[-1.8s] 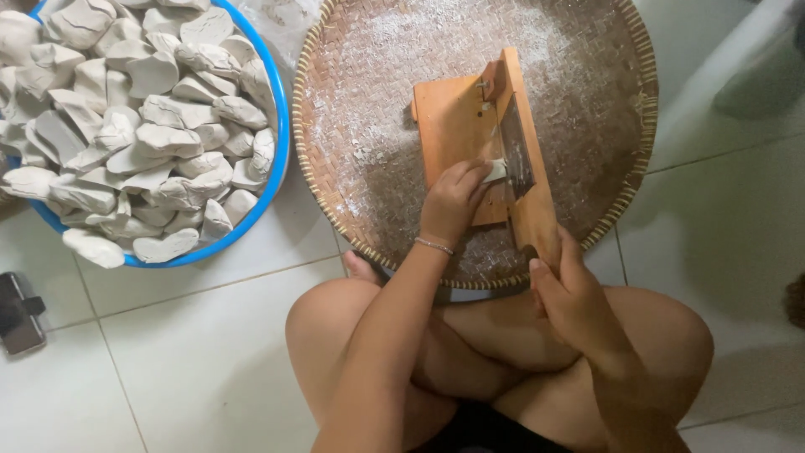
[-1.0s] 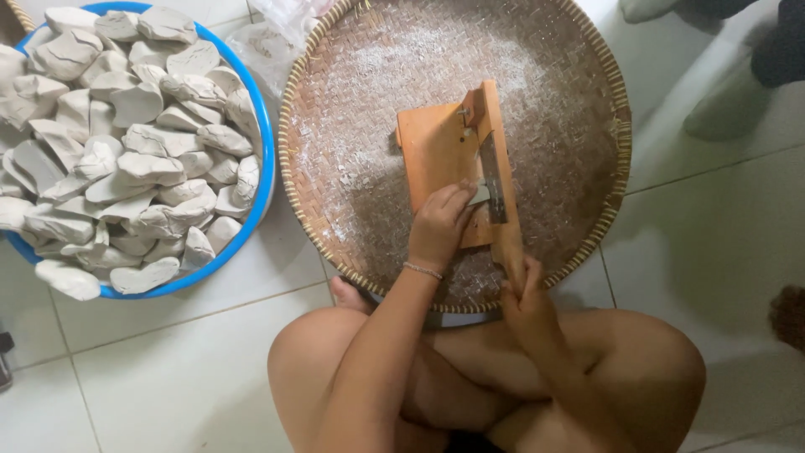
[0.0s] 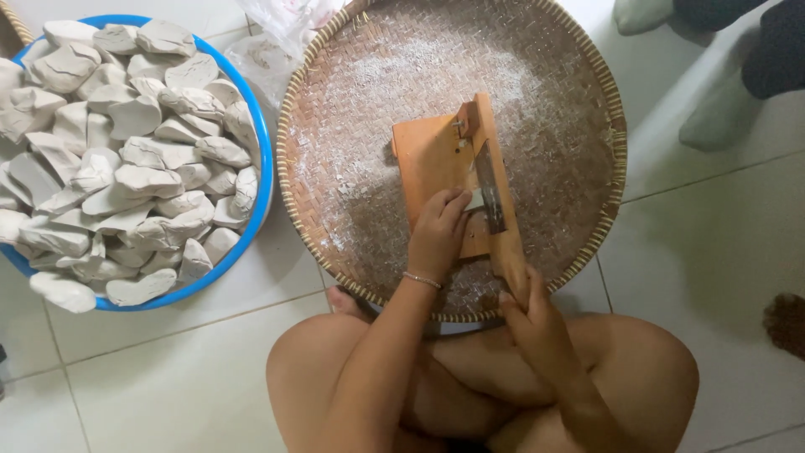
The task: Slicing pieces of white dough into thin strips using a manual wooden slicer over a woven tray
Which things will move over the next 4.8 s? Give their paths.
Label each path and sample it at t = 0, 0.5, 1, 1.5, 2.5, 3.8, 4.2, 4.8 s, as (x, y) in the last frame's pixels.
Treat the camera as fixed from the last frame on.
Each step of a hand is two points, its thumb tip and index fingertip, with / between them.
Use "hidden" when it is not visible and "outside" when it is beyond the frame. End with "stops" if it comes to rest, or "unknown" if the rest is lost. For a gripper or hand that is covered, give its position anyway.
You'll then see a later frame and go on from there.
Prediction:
left hand: (468, 207)/(466, 192) (469, 212)/(467, 199) (473, 209)/(466, 199) (473, 208)/(470, 197) (460, 211)/(465, 198) (470, 215)/(471, 202) (471, 215)/(467, 206) (466, 213)/(462, 210)

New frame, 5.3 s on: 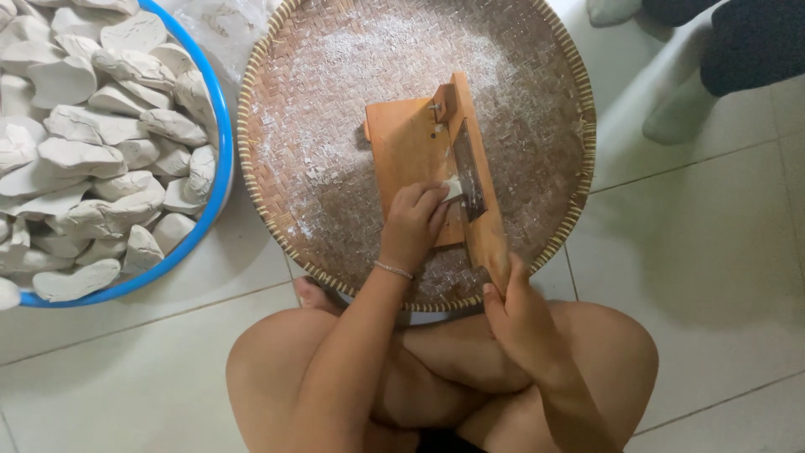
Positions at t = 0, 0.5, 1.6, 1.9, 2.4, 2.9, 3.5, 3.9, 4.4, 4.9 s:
right hand: (488, 285)/(504, 255) (464, 281)/(482, 254) (477, 281)/(493, 254) (467, 279)/(486, 254) (479, 281)/(500, 251) (489, 282)/(504, 250) (464, 276)/(483, 253) stops

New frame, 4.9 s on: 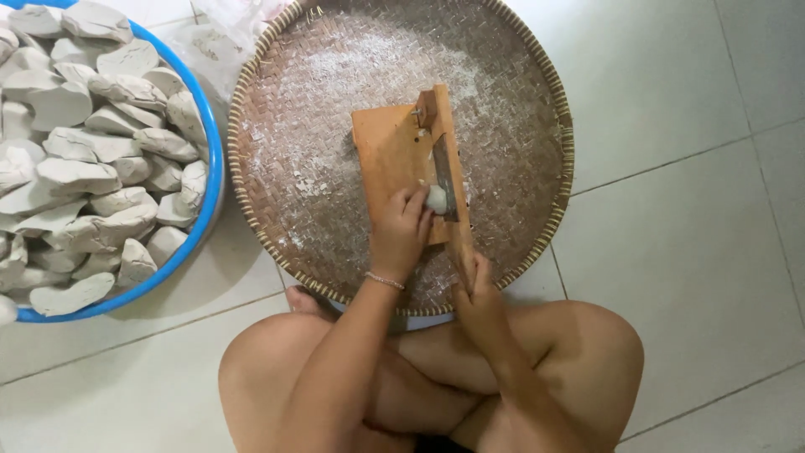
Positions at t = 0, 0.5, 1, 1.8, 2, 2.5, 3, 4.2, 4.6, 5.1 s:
right hand: (453, 283)/(467, 254) (451, 284)/(467, 254) (452, 285)/(466, 255) (469, 279)/(476, 259) (468, 281)/(480, 256) (449, 280)/(466, 254) (461, 280)/(478, 251) (448, 280)/(464, 251) (452, 283)/(462, 250) (456, 285)/(470, 249)

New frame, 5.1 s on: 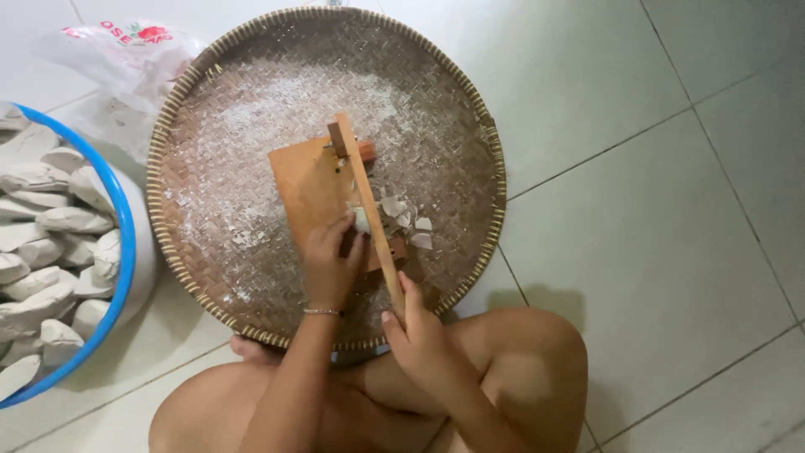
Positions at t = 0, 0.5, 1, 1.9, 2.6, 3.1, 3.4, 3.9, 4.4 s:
right hand: (387, 313)/(401, 272) (387, 303)/(385, 279) (394, 302)/(402, 285) (382, 300)/(389, 288) (389, 301)/(405, 283) (384, 303)/(401, 282) (386, 303)/(396, 280) (388, 306)/(405, 281) (392, 300)/(407, 277)

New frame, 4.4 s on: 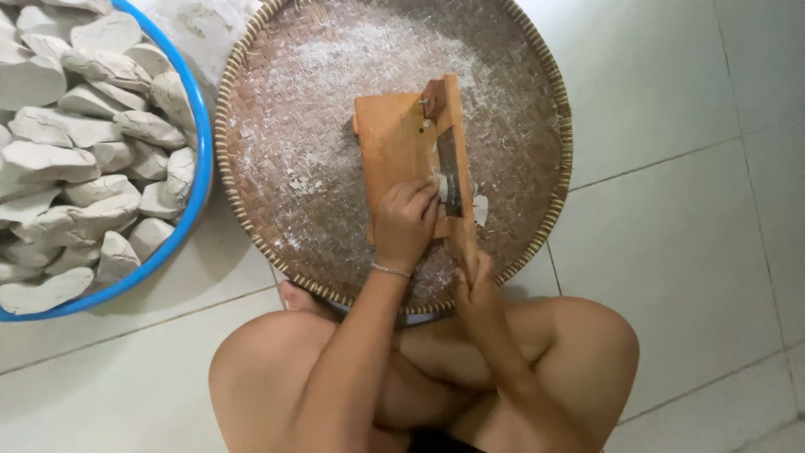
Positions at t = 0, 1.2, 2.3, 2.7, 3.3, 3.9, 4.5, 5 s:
right hand: (455, 272)/(470, 252) (463, 275)/(482, 251) (462, 276)/(483, 249) (474, 276)/(485, 247) (456, 271)/(470, 253) (461, 276)/(477, 252) (477, 278)/(487, 255) (461, 272)/(476, 251)

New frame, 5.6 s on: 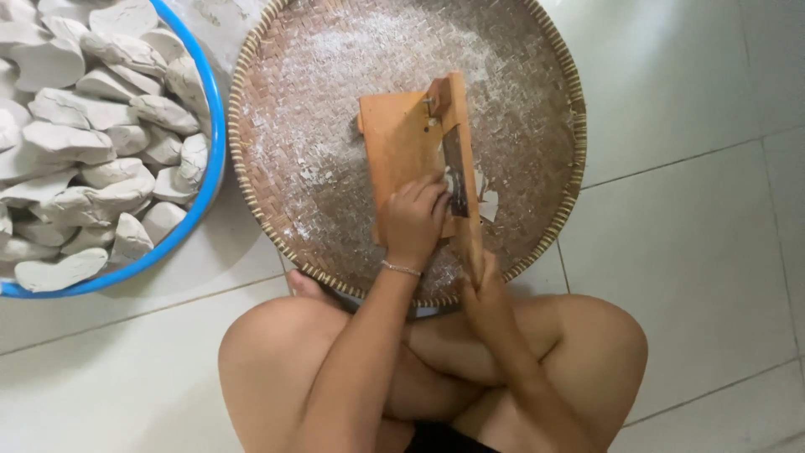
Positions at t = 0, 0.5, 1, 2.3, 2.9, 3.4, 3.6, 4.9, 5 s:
right hand: (458, 272)/(473, 252) (464, 277)/(481, 254) (467, 277)/(486, 254) (478, 276)/(485, 250) (468, 277)/(481, 258) stops

